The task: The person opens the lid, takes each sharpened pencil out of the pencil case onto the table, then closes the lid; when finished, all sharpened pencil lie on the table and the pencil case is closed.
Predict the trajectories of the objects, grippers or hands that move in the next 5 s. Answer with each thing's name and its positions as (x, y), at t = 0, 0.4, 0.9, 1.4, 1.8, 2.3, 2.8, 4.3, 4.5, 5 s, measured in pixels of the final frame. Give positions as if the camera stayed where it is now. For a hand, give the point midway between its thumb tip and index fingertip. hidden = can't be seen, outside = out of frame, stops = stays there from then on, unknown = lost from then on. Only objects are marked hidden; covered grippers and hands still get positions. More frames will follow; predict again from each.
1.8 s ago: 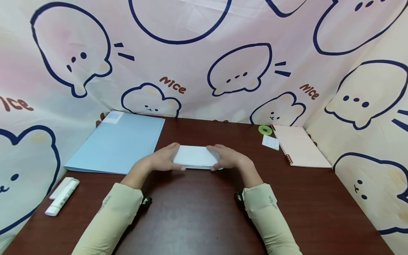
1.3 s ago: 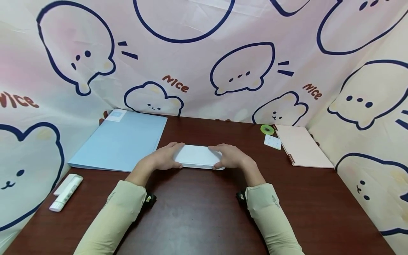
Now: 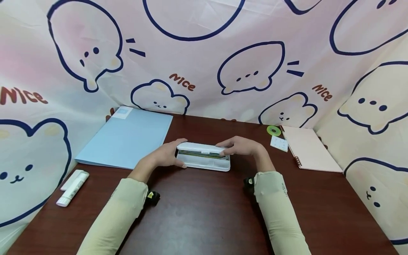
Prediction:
white pencil case: (204, 157) (205, 150) (205, 149) (205, 150) (204, 146) stops
pale yellow pencil: hidden hidden hidden (203, 156) (203, 156) (203, 156) (203, 157) (256, 149) (258, 151) (255, 154)
right hand: (213, 150) (217, 131) (222, 137) (219, 146) (218, 145) (215, 159) (216, 160) (267, 153) (269, 155) (266, 157)

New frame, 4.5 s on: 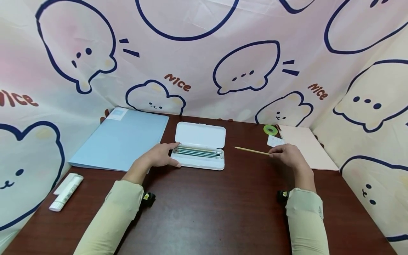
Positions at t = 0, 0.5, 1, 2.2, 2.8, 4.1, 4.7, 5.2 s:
pale yellow pencil: (254, 151) (252, 154) (247, 155) (243, 154) stops
dark blue pencil: hidden hidden hidden (196, 155) (195, 155) (193, 155) (214, 146) (236, 148)
right hand: (266, 155) (262, 157) (258, 156) (229, 146) (205, 157) (204, 158) (224, 150) (245, 150)

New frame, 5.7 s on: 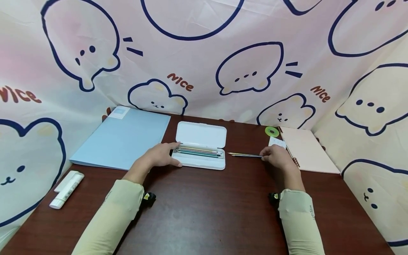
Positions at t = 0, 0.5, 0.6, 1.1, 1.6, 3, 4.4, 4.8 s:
green pencil: (198, 154) (198, 154) (198, 154) (198, 154) (197, 154) (245, 154) (249, 157) (254, 158)
right hand: (257, 157) (255, 157) (252, 155) (219, 148) (208, 157) (255, 155) (254, 155) (246, 149)

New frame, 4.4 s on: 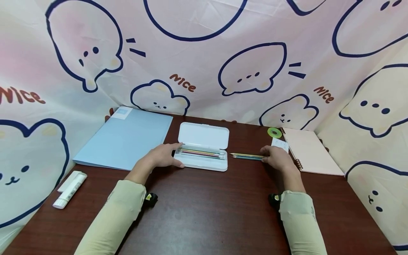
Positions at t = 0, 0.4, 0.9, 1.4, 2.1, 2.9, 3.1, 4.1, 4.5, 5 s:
teal pencil: (200, 154) (200, 154) (200, 154) (199, 154) (201, 156) (243, 150) (252, 154) (254, 160) (267, 162) (267, 162)
right hand: (257, 156) (248, 149) (212, 149) (207, 158) (209, 157) (251, 151) (260, 155) (260, 159) (256, 155) (218, 149)

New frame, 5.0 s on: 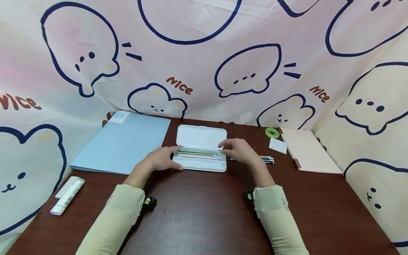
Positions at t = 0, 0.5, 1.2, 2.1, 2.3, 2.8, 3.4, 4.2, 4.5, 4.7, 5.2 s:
pink pencil: (201, 158) (201, 158) (213, 148) (250, 160) (251, 161) (251, 161) (254, 161) stops
yellow pencil: (199, 154) (199, 154) (199, 154) (199, 154) (199, 154) (199, 154) (199, 154) (196, 157) (197, 158) (198, 157) (216, 150)
right hand: (216, 150) (205, 160) (221, 152) (259, 162) (258, 163) (256, 161) (215, 151) (203, 161) (204, 160) (205, 157) (222, 151)

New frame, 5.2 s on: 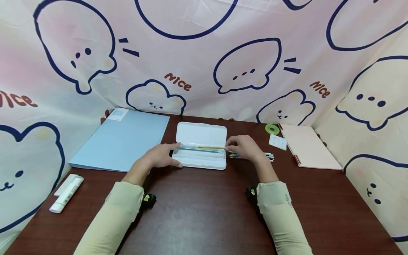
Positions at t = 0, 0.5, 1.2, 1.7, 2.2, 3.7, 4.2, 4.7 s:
yellow pencil: (215, 147) (243, 151) (249, 160) stops
light green pencil: (199, 150) (199, 150) (199, 150) (199, 150) (199, 150) (196, 155) (206, 141) (237, 150)
right hand: (222, 148) (249, 153) (255, 161) (252, 159) (236, 148) (203, 157) (214, 147) (243, 151)

